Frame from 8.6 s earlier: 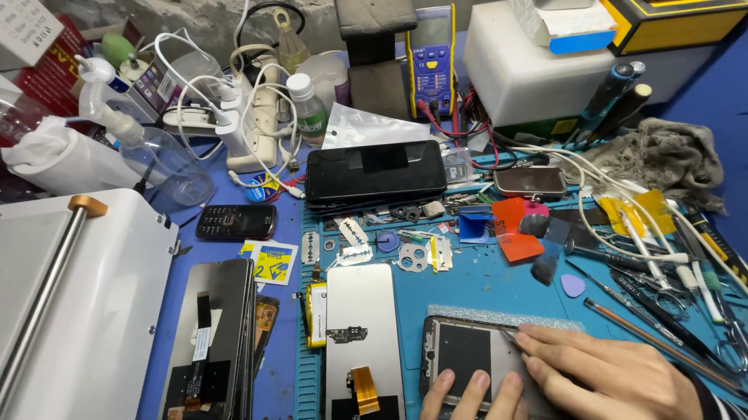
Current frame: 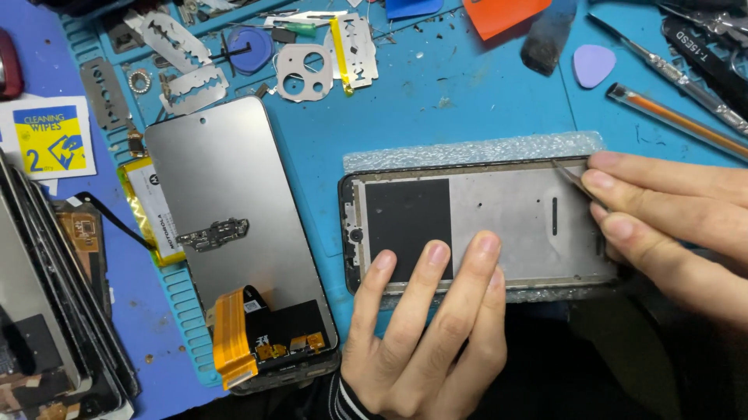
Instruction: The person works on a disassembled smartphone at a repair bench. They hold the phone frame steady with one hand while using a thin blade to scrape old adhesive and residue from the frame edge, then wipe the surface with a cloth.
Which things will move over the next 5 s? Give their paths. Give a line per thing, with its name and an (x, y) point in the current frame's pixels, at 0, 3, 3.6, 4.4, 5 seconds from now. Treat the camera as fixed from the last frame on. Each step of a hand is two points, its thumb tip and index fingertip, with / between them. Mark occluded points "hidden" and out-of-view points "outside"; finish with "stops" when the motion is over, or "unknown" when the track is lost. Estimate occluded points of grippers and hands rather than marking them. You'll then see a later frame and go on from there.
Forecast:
left hand: (497, 283)/(501, 278) (510, 303)/(514, 291) (503, 293)/(509, 290) (509, 297)/(512, 293) (500, 296)/(507, 292)

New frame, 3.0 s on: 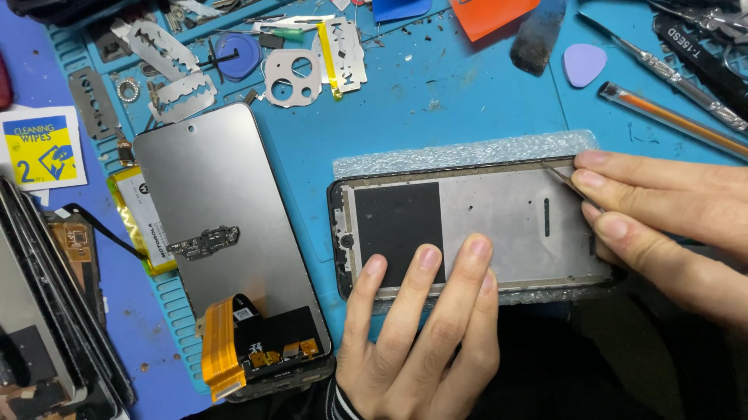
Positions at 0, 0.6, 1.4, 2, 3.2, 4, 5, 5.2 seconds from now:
thin metal craft knife: (569, 183) (565, 187) (572, 187) (571, 187) (557, 189) (573, 186) (610, 184) (616, 182)
left hand: (492, 299)/(496, 287) (485, 290)/(491, 287) (492, 293)/(494, 290) (482, 293)/(488, 289) (483, 299)/(489, 290) (484, 298)/(490, 289) (486, 289)/(492, 291) (478, 291)/(487, 292)
right hand: (620, 245)/(578, 178) (612, 253)/(570, 185) (617, 253)/(574, 187) (624, 254)/(582, 189) (634, 246)/(592, 186) (649, 235)/(611, 177) (654, 239)/(623, 178) (663, 233)/(627, 175)

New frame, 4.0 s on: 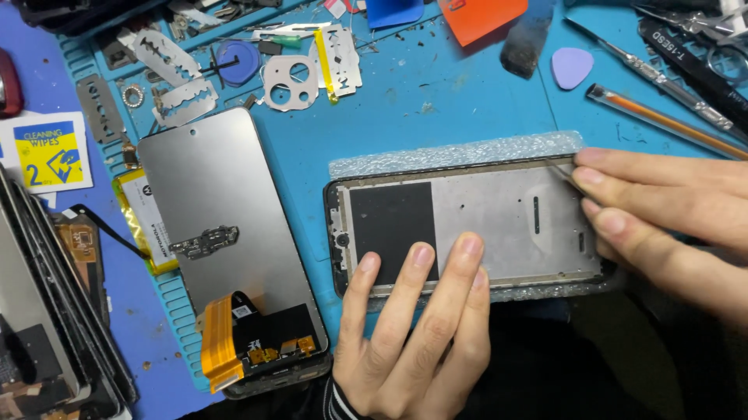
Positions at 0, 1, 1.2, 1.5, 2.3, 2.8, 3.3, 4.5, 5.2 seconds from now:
thin metal craft knife: (569, 180) (606, 178) (612, 175) (621, 175) (591, 180) (589, 178) (628, 196) (602, 181) (614, 179)
right hand: (644, 228)/(607, 170) (649, 231)/(619, 171) (658, 226)/(623, 168) (656, 224)/(627, 165) (637, 235)/(600, 172) (631, 235)/(596, 177) (671, 258)/(644, 189) (644, 235)/(611, 174) (653, 234)/(621, 172)

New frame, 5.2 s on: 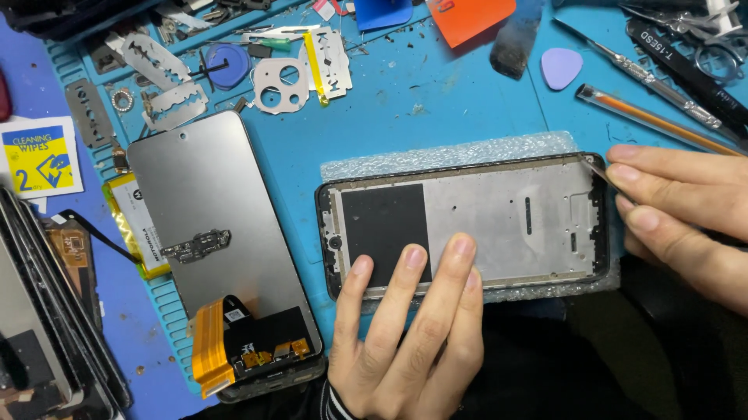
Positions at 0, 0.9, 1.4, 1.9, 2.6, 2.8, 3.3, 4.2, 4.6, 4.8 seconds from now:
thin metal craft knife: (604, 176) (599, 179) hidden hidden (620, 98) stops
green and white toothbrush: hidden hidden hidden outside outside outside outside outside (661, 320) (641, 258)
left hand: (474, 285)/(480, 282) (472, 286)/(482, 281) (478, 281)/(479, 290) (478, 294)/(474, 302) (483, 296)/(494, 292) (478, 293)/(486, 289) (487, 318)/(489, 286) (508, 313)/(503, 294) (570, 398)/(580, 308) (564, 357)/(566, 281)

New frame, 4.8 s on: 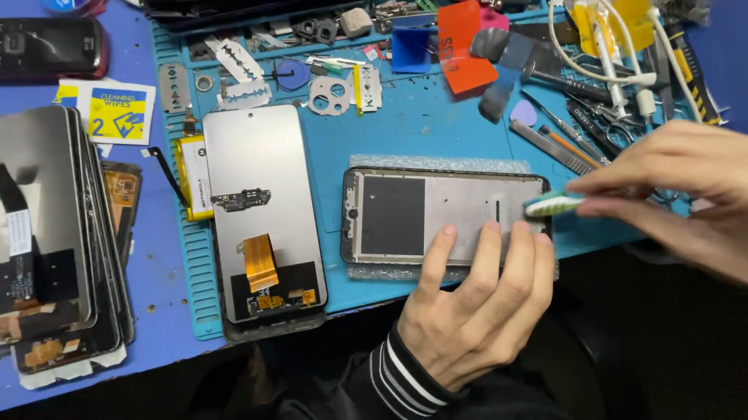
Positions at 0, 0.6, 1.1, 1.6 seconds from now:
green and white toothbrush: (582, 201) (484, 165) (533, 183) (458, 187)
left hand: (545, 277)/(544, 238) (536, 266)/(539, 252) stops
right hand: (581, 211)/(566, 183) (490, 165)/(478, 154) (558, 199)/(532, 173) (485, 184)/(476, 171)

